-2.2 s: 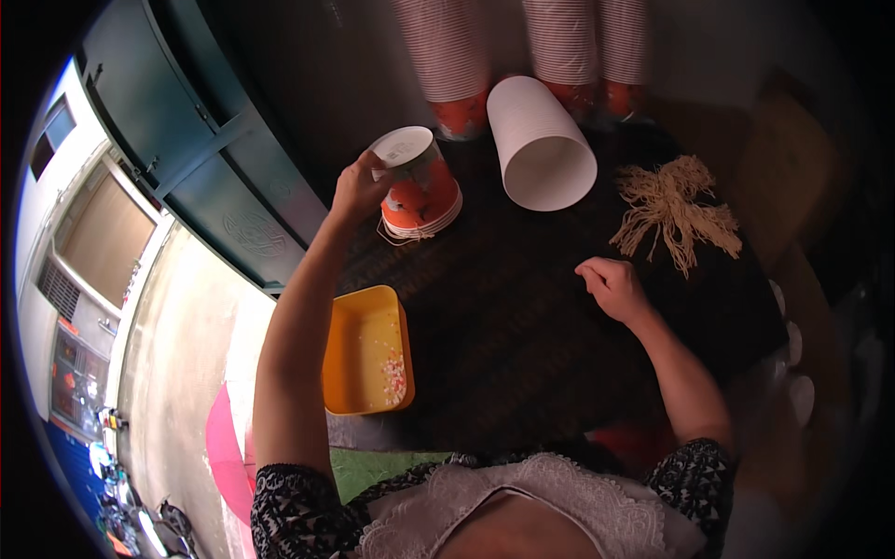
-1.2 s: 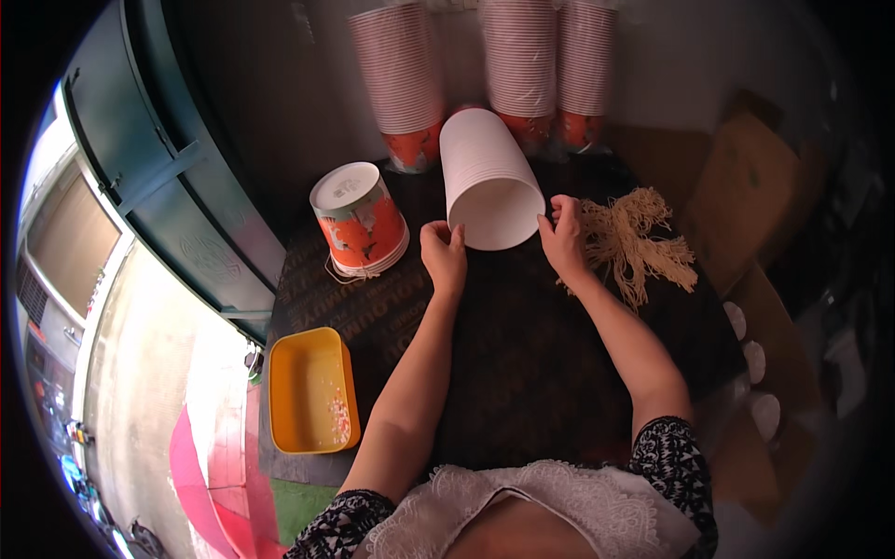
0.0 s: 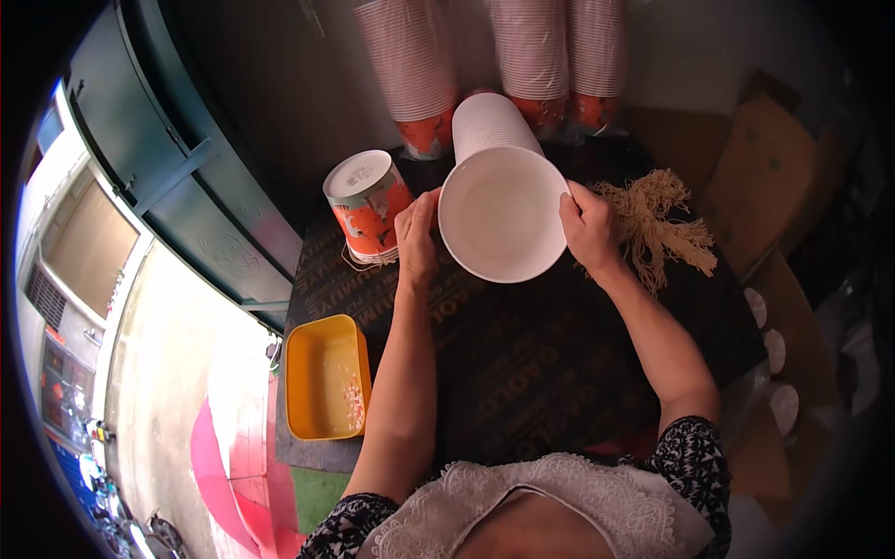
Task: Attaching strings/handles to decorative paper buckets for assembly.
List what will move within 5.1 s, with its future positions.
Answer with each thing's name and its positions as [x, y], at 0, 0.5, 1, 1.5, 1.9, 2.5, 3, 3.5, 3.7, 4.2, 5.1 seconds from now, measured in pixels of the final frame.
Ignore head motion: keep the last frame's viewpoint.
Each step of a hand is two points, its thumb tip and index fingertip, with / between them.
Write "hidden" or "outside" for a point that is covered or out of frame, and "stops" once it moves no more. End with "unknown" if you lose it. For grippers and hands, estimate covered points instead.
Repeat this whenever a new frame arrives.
orange printed paper bucket: [503, 214] [488, 182] [470, 247] [477, 244] [492, 256] [495, 277] [496, 283] [494, 282] [497, 286] [493, 289] [489, 293]
left hand: [426, 194]/[449, 189] [411, 183]/[424, 160] [421, 201]/[433, 225] [436, 204]/[434, 227] [449, 209]/[443, 220] [500, 295]/[505, 274] [511, 311]/[512, 296] [516, 325]/[507, 309] [513, 335]/[502, 319] [512, 339]/[498, 329] [493, 343]/[493, 336]
right hand: [565, 193]/[560, 193] [564, 190]/[553, 168] [514, 277]/[513, 274] [517, 272]/[530, 267] [515, 267]/[522, 267] [531, 300]/[529, 284] [538, 319]/[525, 288] [521, 343]/[517, 307] [517, 353]/[514, 317] [513, 359]/[512, 328] [506, 367]/[505, 336]

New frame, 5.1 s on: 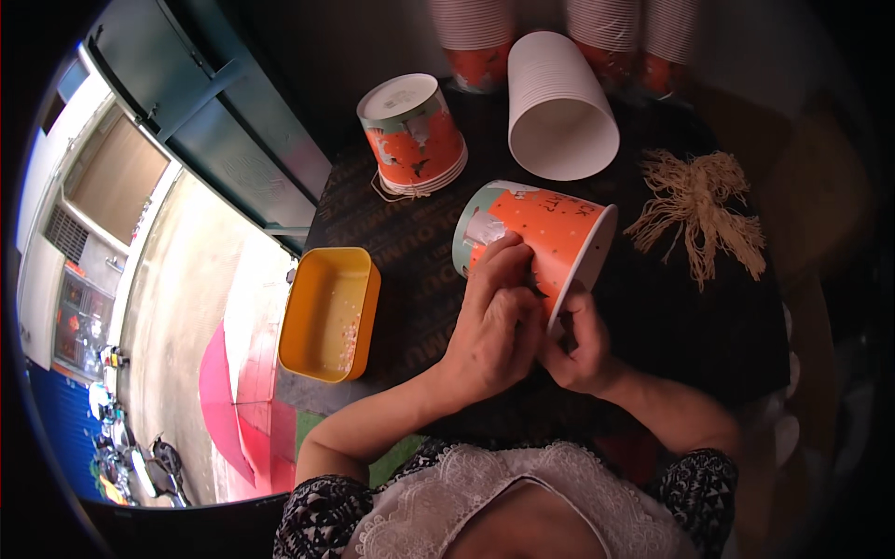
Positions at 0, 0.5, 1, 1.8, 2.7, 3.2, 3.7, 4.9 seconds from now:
orange printed paper bucket: [536, 249] [537, 238] [518, 234] [496, 258] [492, 248] [490, 222] stops
single tan twine string: hidden hidden hidden hidden hidden [692, 262] [683, 263] [595, 279]
left hand: [530, 306]/[534, 300] [338, 295]/[333, 288] [359, 304]/[362, 259] [465, 330]/[466, 326] [471, 318]/[471, 305] [473, 299]/[471, 276] [471, 301]/[467, 284] [553, 339]/[546, 302]
right hand: [538, 335]/[545, 300] [561, 306]/[563, 283] [553, 304]/[557, 299] [670, 272]/[675, 268] [693, 272]/[698, 273] [681, 287]/[684, 291] [706, 261]/[706, 265] [603, 285]/[578, 300]

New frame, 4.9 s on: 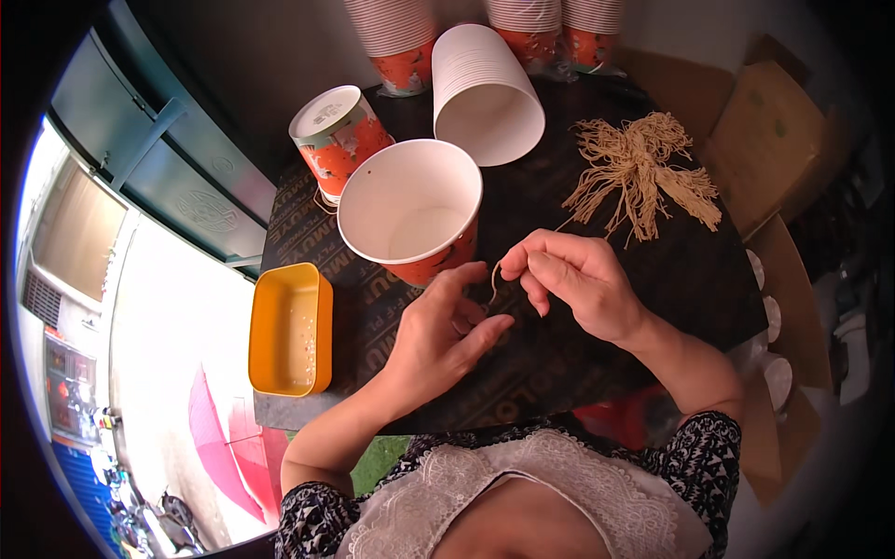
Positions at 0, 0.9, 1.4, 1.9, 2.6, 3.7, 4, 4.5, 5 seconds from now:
orange printed paper bucket: [413, 214] [413, 214] [413, 214] [413, 214] [409, 204] [419, 231] [409, 233] [418, 222] [423, 211]
single tan twine string: [524, 252] [534, 279] [523, 261] [519, 260] [519, 249] [525, 272] [519, 274] [534, 292] hidden
left hand: [497, 319]/[484, 284] [432, 312]/[437, 309] [413, 302]/[419, 304] [411, 298]/[414, 300] [448, 237]/[449, 237] [450, 264]/[449, 266] [437, 258]/[439, 257] [450, 237]/[449, 239] [458, 236]/[461, 237]
right hand: [532, 256]/[512, 276] [500, 289]/[503, 286] [494, 257]/[505, 260] [486, 253]/[496, 255] [473, 240]/[480, 234] [501, 277]/[500, 257] [484, 289]/[483, 271] [491, 279]/[503, 280] [480, 232]/[499, 239]

